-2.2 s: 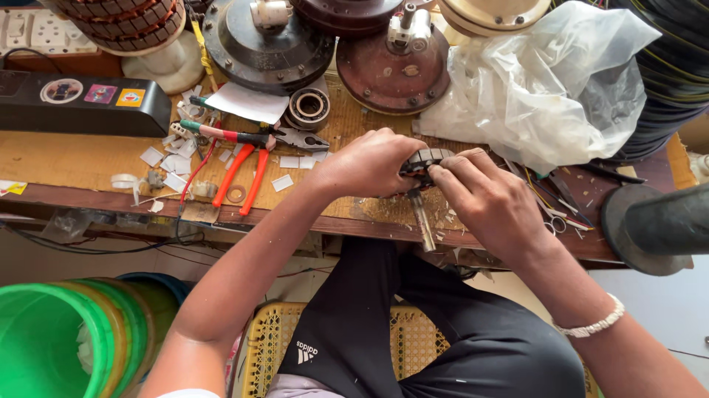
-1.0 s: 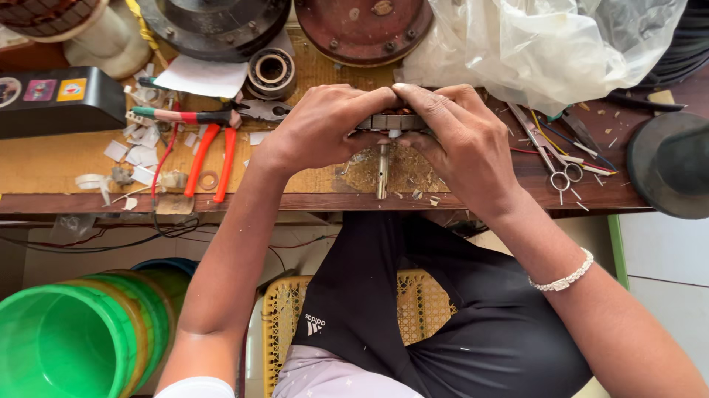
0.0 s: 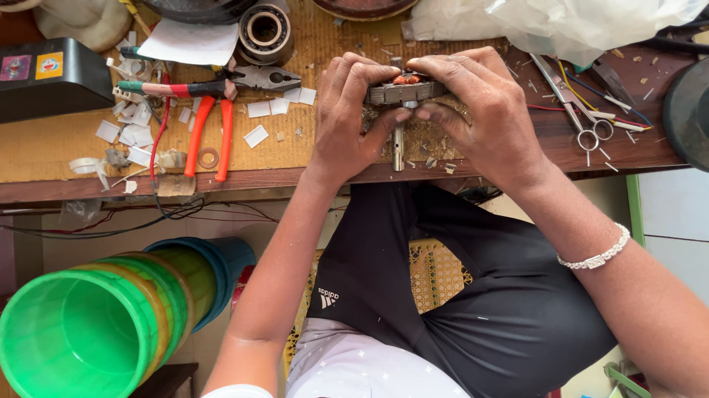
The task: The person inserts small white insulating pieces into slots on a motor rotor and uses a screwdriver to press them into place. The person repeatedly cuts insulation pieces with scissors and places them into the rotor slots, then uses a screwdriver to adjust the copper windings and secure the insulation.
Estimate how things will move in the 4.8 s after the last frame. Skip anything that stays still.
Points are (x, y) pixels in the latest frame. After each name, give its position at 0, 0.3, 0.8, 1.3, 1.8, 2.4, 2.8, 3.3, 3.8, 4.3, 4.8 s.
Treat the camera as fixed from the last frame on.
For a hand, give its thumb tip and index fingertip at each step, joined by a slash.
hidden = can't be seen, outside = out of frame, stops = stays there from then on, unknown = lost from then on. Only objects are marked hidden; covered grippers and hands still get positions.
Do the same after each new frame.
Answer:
motor rotor with copper windings and shaft: (404, 92) (403, 92) (402, 91) (403, 92) (401, 94) (406, 94) (402, 96) (402, 99) (405, 101) (411, 106) (391, 106)
left hand: (415, 111)/(390, 72) (415, 111)/(389, 74) (417, 108)/(388, 74) (418, 109)/(389, 77) (416, 108)/(386, 80) (411, 111)/(395, 75) (413, 106)/(388, 85) (409, 111)/(390, 86) (405, 109)/(384, 90) (406, 132)/(391, 91) (403, 138)/(395, 101)
right hand: (416, 115)/(415, 60) (421, 110)/(414, 62) (417, 107)/(416, 58) (419, 108)/(418, 62) (424, 110)/(419, 67) (421, 111)/(420, 63) (421, 109)/(416, 67) (415, 112)/(417, 74) (411, 110)/(412, 76) (446, 117)/(418, 70) (415, 129)/(411, 85)

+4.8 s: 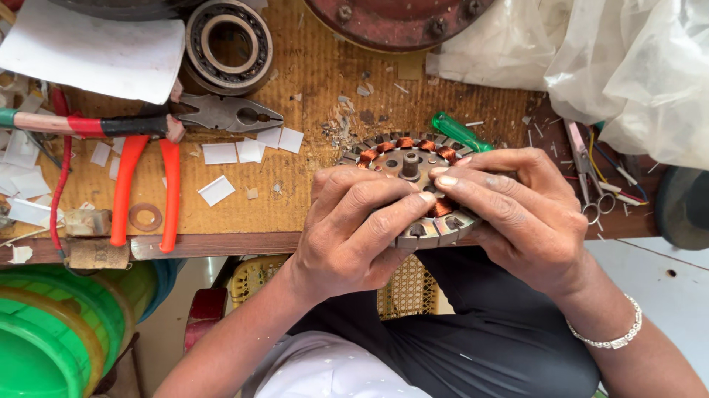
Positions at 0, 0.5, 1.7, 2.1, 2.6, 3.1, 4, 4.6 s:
motor rotor with copper windings and shaft: (412, 186) (415, 194) (427, 160) (420, 156) (421, 155) (408, 151) (419, 148) (418, 159)
green-handled screwdriver: (461, 133) (461, 133) outside outside (619, 256) (594, 234) (681, 197) (665, 232)
left hand: (420, 227)/(425, 197) (412, 220)/(411, 198) (430, 176)/(430, 140) (423, 173)/(420, 134) (432, 179)/(429, 133) (421, 169)/(427, 116) (421, 167)/(409, 124) (420, 178)/(416, 135)
right hand: (439, 220)/(450, 173) (447, 217)/(446, 183) (684, 314)/outside (599, 258)/outside (517, 211)/outside (513, 228)/(676, 150) (586, 184)/outside (570, 215)/outside

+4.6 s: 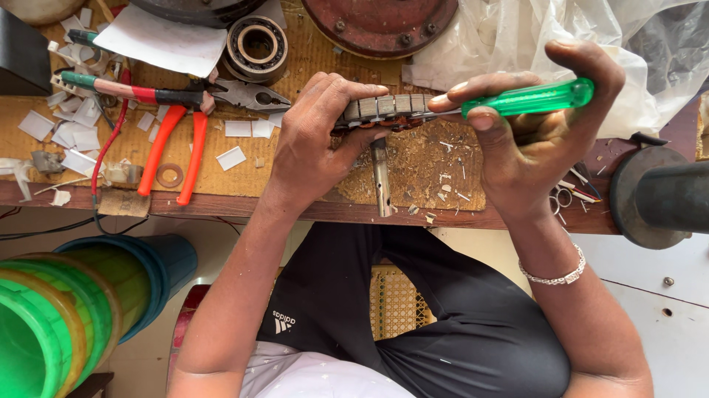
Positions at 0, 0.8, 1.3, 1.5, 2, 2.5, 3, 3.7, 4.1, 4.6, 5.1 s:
motor rotor with copper windings and shaft: (383, 113) (387, 113) (391, 119) (401, 130) (432, 148) (426, 154) (425, 156) (406, 145) (391, 149) (387, 149) (408, 144)
green-handled screwdriver: (513, 102) (496, 125) (516, 120) (585, 110) (559, 150) (537, 211) (506, 204) (551, 193) (569, 158) (434, 127) (451, 131)
left hand: (387, 133)/(380, 90) (388, 128)/(384, 87) (396, 141)/(392, 100) (400, 149)/(403, 110) (411, 147)/(428, 126) (402, 150)/(440, 123) (412, 155)/(437, 133) (402, 157)/(419, 130) (387, 170)/(393, 139) (383, 169)/(383, 120) (414, 156)/(413, 125)
right hand: (471, 114)/(549, 65) (450, 115)/(483, 96) (479, 118)/(516, 99) (578, 115)/(603, 88) (518, 158)/(552, 127) (500, 199)/(542, 189) (466, 195)/(501, 184) (523, 191)/(535, 173) (527, 153)/(541, 144) (418, 159)/(403, 109) (430, 146)/(439, 132)

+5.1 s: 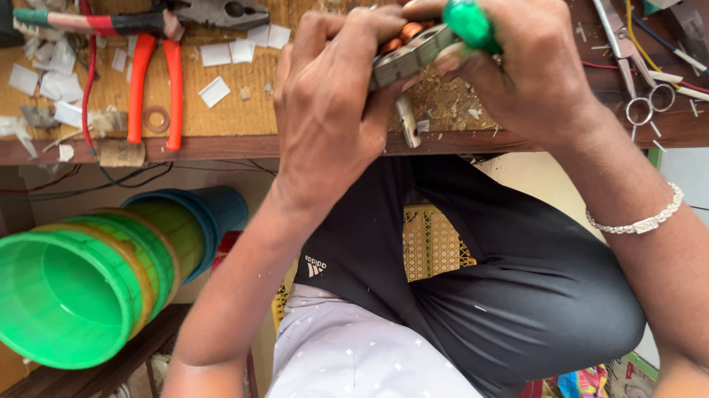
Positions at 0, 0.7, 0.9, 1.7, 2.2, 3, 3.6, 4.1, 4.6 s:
motor rotor with copper windings and shaft: (405, 55) (429, 28) (427, 25) (437, 24) (430, 24) (420, 30) (410, 20) (413, 67) (407, 36)
green-handled screwdriver: (470, 24) (672, 37) (611, 73) (562, 78) (539, 81) (564, 90) outside (550, 73) (524, 52)
left hand: (414, 70)/(399, 22) (395, 53)/(400, 1) (412, 53)/outside (390, 36)/outside (392, 43)/(403, 8) (411, 59)/(404, 10) (408, 68)/(402, 6) (451, 166)/outside (409, 152)/outside
right hand: (442, 53)/(453, 29) (567, 65)/(601, 33) (513, 93)/(555, 38) (483, 88)/(530, 51) (469, 85)/(492, 46) (504, 117)/(507, 61) (546, 41)/outside (605, 0)/outside (530, 65)/(501, 39)

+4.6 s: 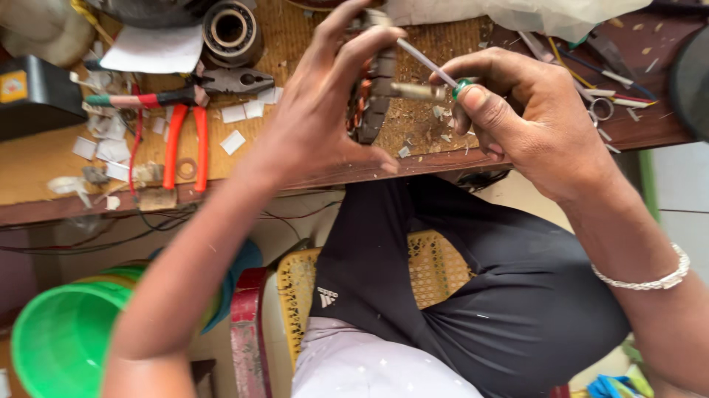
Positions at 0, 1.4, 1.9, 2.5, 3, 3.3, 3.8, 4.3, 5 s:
motor rotor with copper windings and shaft: (373, 84) (318, 108) (319, 107) (326, 108) (337, 103) (349, 99) (356, 94) (392, 113) (344, 75)
green-handled screwdriver: (459, 86) (421, 150) (408, 173) (390, 170) (407, 175) (408, 165) (411, 144) (514, 128) (471, 56)
left hand: (391, 172)/(394, 29) (384, 157)/(265, 60) (391, 159)/(295, 75) (395, 157)/(303, 85) (393, 165)/(337, 77) (386, 162)/(363, 77) (349, 155)/(377, 85) (356, 144)/(377, 78) (312, 109)/(319, 60)
right hand: (462, 94)/(442, 79) (397, 151)/(388, 115) (401, 176)/(376, 132) (389, 178)/(371, 120) (409, 180)/(383, 125) (419, 175)/(395, 115) (425, 149)/(415, 115) (494, 115)/(492, 85) (440, 78)/(443, 32)

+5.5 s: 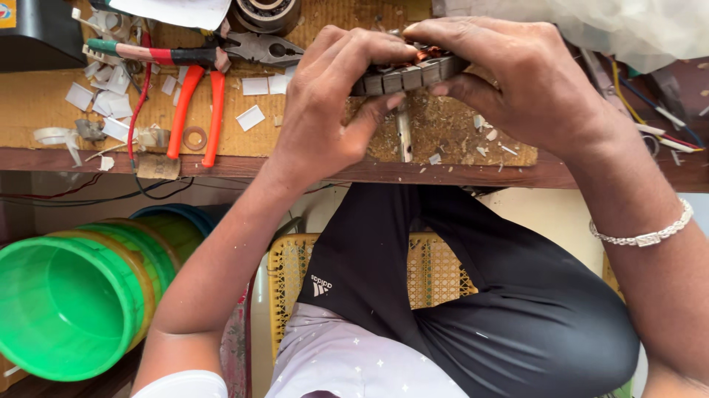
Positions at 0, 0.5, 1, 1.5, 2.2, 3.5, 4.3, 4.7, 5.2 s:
motor rotor with copper windings and shaft: (405, 72) (416, 71) (416, 63) (384, 87) stops
steel scissors: (604, 83) (604, 83) (604, 83) (604, 83) (630, 130) (676, 255) (524, 209) (532, 214) (529, 205)
small white insulation piece: (325, 79) (325, 79) (325, 79) (325, 79) (333, 136) (466, 187) (508, 147) (519, 147) (514, 138)
left hand: (395, 98)/(402, 56) (406, 87)/(406, 54) (415, 97)/(401, 43) (271, 162)/(255, 152) (334, 179)/(317, 145) (453, 183)/(463, 172) (500, 137)/(506, 133) (510, 140)/(515, 137) (509, 125)/(513, 125)
right hand: (436, 94)/(419, 26) (435, 84)/(426, 34) (461, 106)/(455, 35) unknown

